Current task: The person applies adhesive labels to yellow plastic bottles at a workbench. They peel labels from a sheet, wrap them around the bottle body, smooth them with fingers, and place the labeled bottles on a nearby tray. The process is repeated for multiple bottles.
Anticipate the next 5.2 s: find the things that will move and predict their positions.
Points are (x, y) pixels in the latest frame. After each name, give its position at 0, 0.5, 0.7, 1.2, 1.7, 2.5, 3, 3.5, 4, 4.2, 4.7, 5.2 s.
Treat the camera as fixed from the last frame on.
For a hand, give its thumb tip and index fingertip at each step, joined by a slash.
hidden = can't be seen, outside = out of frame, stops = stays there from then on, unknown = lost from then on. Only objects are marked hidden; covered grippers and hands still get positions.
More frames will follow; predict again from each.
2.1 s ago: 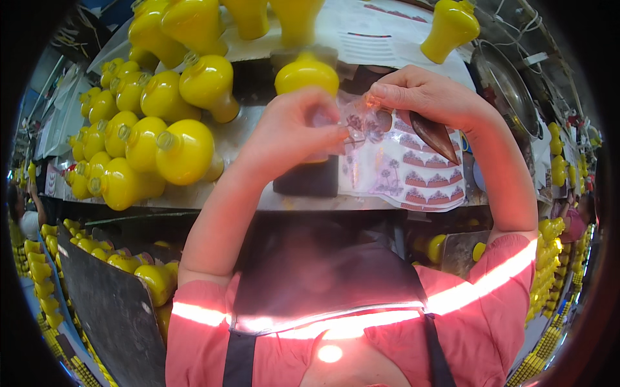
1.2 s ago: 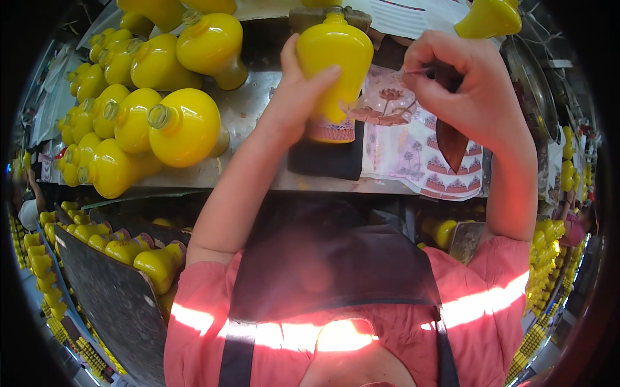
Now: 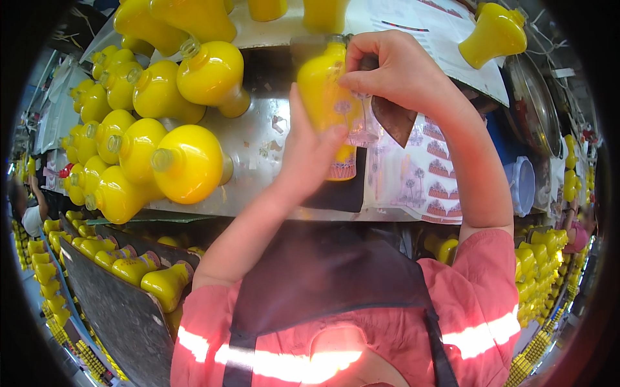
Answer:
clear floral decal: (348, 112) (341, 112) (345, 109) (344, 109) (340, 109) (336, 109) (335, 110) (337, 110) (338, 109) (338, 108) (343, 106) (345, 109)
brown pointed scraper: (394, 118) (376, 139) (384, 131) (390, 146) (372, 175) (365, 178) (373, 175) (363, 175) (363, 175) (364, 174) (365, 153) (372, 156)
left hand: (341, 129)/(297, 86) (343, 122)/(288, 71) (343, 125)/(291, 75) (332, 125)/(291, 79) (316, 127)/(296, 84) (327, 130)/(307, 81) (310, 119)/(293, 81) (321, 128)/(298, 81) (321, 129)/(298, 81) (319, 128)/(293, 79) (344, 115)/(330, 60) (345, 115)/(328, 57)
right hand: (351, 76)/(359, 72) (355, 84)/(342, 61) (359, 77)/(349, 48) (367, 89)/(370, 57) (358, 125)/(369, 82) (348, 128)/(371, 84) (354, 126)/(371, 86) (349, 122)/(374, 81) (350, 122)/(374, 82) (356, 117)/(373, 81) (349, 94)/(365, 65) (352, 107)/(370, 64)

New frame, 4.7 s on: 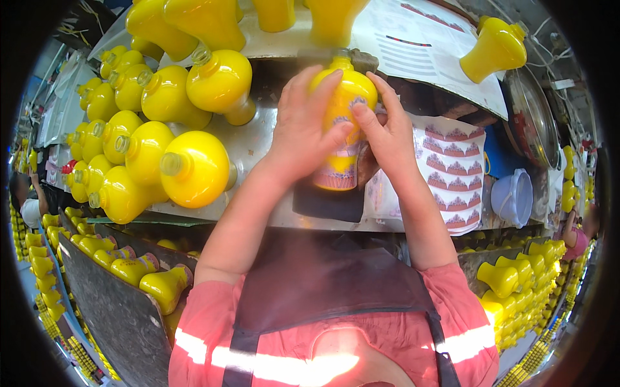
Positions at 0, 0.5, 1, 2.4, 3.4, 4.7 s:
brown pointed scraper: (366, 164) (373, 168) (371, 179) (374, 172) (380, 168) (385, 147)
left hand: (348, 128)/(336, 74) (349, 127)/(334, 71) (346, 126)/(343, 79) (330, 111)/(318, 67) (354, 135)/(338, 71) (303, 92)/(321, 76)
right hand: (353, 107)/(368, 79) (356, 120)/(373, 78) (348, 145)/(376, 86) (365, 129)/(379, 101) (365, 118)/(374, 85) (390, 153)/(387, 133)

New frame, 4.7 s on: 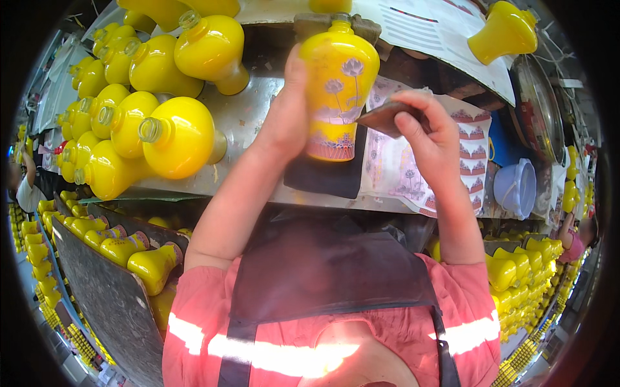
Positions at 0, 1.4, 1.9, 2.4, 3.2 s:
clear floral decal: (338, 90) (349, 102) (346, 94) (347, 95) (354, 91)
brown pointed scraper: (387, 118) (374, 127) (374, 120) (384, 120) (364, 23)
left hand: (298, 57)/(319, 43) (338, 42)/(331, 34) (331, 52)/(324, 35) (341, 79)/(318, 35) (351, 99)/(316, 35)
right hand: (391, 125)/(388, 104) (344, 87)/(362, 39) (357, 73)/(343, 39) (359, 77)/(336, 49) (362, 30)/(362, 8)

